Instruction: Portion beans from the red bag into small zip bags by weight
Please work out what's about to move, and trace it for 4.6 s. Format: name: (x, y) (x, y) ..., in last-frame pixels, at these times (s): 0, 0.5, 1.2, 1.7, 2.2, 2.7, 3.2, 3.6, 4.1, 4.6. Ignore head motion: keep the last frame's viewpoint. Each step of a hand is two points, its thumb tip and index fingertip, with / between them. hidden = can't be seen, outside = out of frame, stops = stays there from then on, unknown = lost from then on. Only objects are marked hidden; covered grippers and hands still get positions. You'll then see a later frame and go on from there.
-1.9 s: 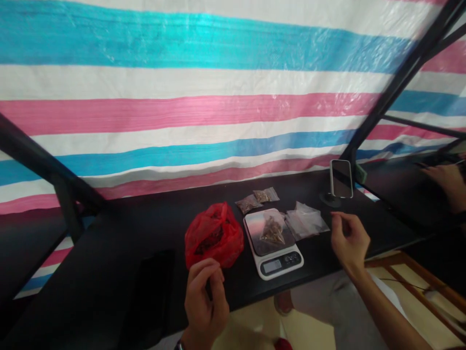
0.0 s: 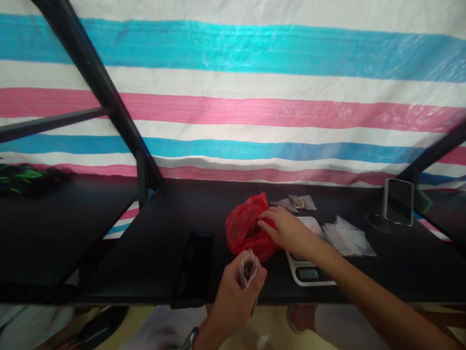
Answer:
small clear zip bag: (248, 271) (233, 256) (228, 249) (240, 248) (239, 249) (248, 261) (308, 235) stops
left hand: (267, 264)/(260, 280) (243, 245)/(243, 245) (239, 236)/(237, 243) (248, 241)/(241, 234) (246, 241)/(240, 235) (258, 267)/(265, 250) (260, 249)/(268, 243) (269, 266)/(279, 259) (276, 264)/(287, 268) (276, 266)/(288, 270)
right hand: (257, 224)/(256, 227) (248, 230)/(243, 224) (244, 229)/(239, 227) (248, 239)/(244, 234) (253, 232)/(247, 227) (254, 246)/(246, 241) (315, 218)/(315, 224) (364, 222)/(357, 219) (380, 231)/(368, 229) (320, 218)/(317, 219)

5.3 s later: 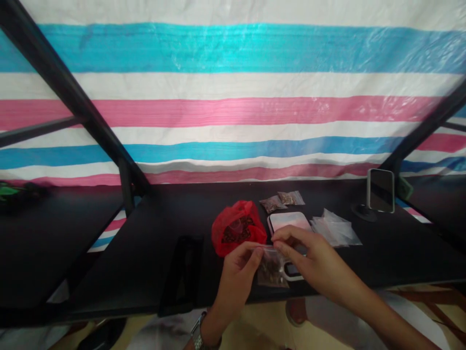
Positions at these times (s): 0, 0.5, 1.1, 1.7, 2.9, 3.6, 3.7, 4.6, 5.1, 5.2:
small clear zip bag: (272, 267) (259, 256) (261, 255) (260, 254) (262, 254) (263, 255) (264, 256) (293, 201) stops
left hand: (263, 247)/(268, 252) (256, 247)/(259, 244) (258, 246)/(260, 244) (254, 244)/(256, 244) (258, 243)/(259, 245) (258, 246)/(260, 252) (260, 248)/(264, 253) (260, 258)/(274, 253) (268, 261)/(282, 259) (268, 261)/(281, 259)
right hand: (274, 246)/(272, 250) (268, 235)/(269, 233) (265, 240)/(262, 235) (260, 240)/(259, 231) (262, 241)/(263, 227) (259, 244)/(260, 232) (260, 244)/(264, 231) (322, 210)/(323, 208) (326, 216)/(326, 215) (327, 219)/(329, 218)

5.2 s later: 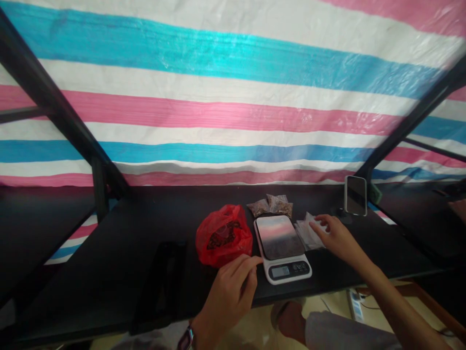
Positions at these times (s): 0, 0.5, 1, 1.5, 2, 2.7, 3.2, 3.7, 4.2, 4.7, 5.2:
small clear zip bag: (312, 229) (313, 232) (255, 264) (260, 281) (234, 274) (206, 258) (198, 250) (194, 248) (193, 252) (245, 284) (236, 278)
left hand: (252, 267)/(265, 264) (256, 271)/(264, 258) (265, 277)/(252, 245) (273, 292)/(262, 255) (241, 278)/(236, 257) (209, 248)/(203, 240) (199, 238)/(198, 234) (194, 235)/(193, 231) (193, 236)/(190, 235) (256, 281)/(244, 267) (248, 273)/(234, 260)
right hand: (309, 223)/(312, 222) (310, 231)/(315, 226) (250, 262)/(261, 259) (259, 264)/(267, 258) (240, 240)/(235, 238) (212, 232)/(204, 232) (216, 233)/(211, 230) (214, 238)/(210, 234) (232, 229)/(225, 230) (238, 236)/(233, 236) (236, 243)/(228, 247)

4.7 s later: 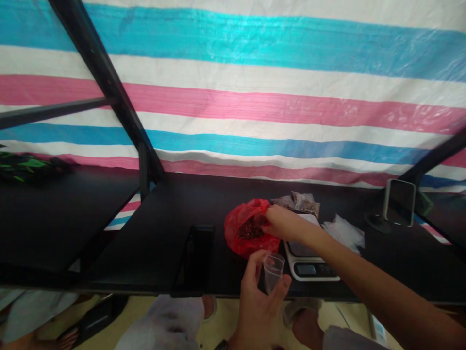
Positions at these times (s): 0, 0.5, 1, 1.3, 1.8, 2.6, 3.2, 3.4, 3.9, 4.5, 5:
small clear zip bag: (272, 273) (263, 266) (262, 266) (269, 270) (260, 258) (234, 245) (251, 246) (250, 244) (248, 250) (240, 250) (238, 247)
small clear scoop cup: hidden hidden (262, 219) (263, 220) (266, 223) (267, 227) (259, 231) (256, 230) (259, 233) (253, 228) (251, 225)
left hand: (287, 271)/(272, 257) (278, 263)/(262, 249) (272, 265)/(260, 248) (277, 269)/(268, 252) (265, 255)/(255, 240) (243, 240)/(232, 229) (257, 249)/(249, 229) (256, 246)/(249, 228) (257, 249)/(247, 235) (252, 243)/(241, 236) (249, 242)/(237, 232)
right hand: (263, 227)/(258, 227) (263, 234)/(255, 236) (262, 222)/(256, 223) (264, 216)/(260, 217) (269, 219)/(265, 219) (269, 222)/(267, 223) (265, 234)/(260, 230) (261, 240)/(252, 230) (265, 234)/(261, 231) (257, 227)/(253, 224) (256, 224)/(251, 226)

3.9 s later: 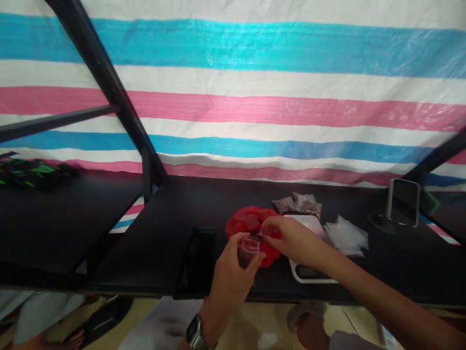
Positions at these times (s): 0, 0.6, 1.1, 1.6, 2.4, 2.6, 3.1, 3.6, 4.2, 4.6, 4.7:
small clear zip bag: (249, 252) (242, 252) (240, 249) (247, 246) (248, 256) (251, 256) (237, 247) (230, 244) stops
small clear scoop cup: (261, 234) (255, 230) (252, 227) (253, 231) (256, 235) (258, 230) (255, 229) hidden hidden hidden (251, 233)
left hand: (258, 251)/(249, 236) (253, 245)/(242, 238) (251, 244)/(239, 234) (254, 248)/(245, 231) (258, 256)/(252, 241) (258, 255)/(253, 243) (244, 236)/(238, 234) (235, 231)/(228, 232) stops
right hand: (267, 235)/(262, 232) (259, 228)/(255, 226) (257, 225)/(252, 228) (260, 229)/(256, 226) (258, 231)/(256, 228) (264, 221)/(260, 217) (259, 223)/(255, 220) (255, 224)/(252, 222) (246, 234)/(245, 233) (249, 230)/(249, 231) (251, 228)/(251, 230)

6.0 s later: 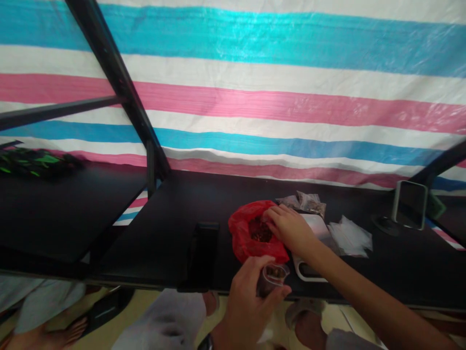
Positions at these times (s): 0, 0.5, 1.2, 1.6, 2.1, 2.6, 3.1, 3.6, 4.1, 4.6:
small clear zip bag: (272, 279) (275, 278) (267, 258) (256, 249) (253, 253) (249, 255) (240, 257) (233, 255) (236, 254) (253, 251)
small clear scoop cup: hidden hidden (271, 234) (268, 229) (260, 233) (257, 234) (245, 229) (251, 228) (250, 227) (264, 230)
left hand: (288, 286)/(275, 263) (289, 281)/(277, 262) (279, 263)/(269, 244) (264, 249)/(257, 235) (265, 252)/(255, 236) (257, 251)/(250, 239) (246, 247)/(239, 240) (228, 242)/(226, 238) (232, 242)/(228, 237) (261, 250)/(253, 236)
right hand: (269, 223)/(265, 222) (278, 243)/(269, 237) (272, 228)/(269, 229) (274, 226)/(269, 224) (270, 242)/(260, 228) (262, 236)/(256, 231) (250, 229)/(246, 222) (251, 234)/(247, 225) (251, 231)/(249, 227) (269, 227)/(266, 221)

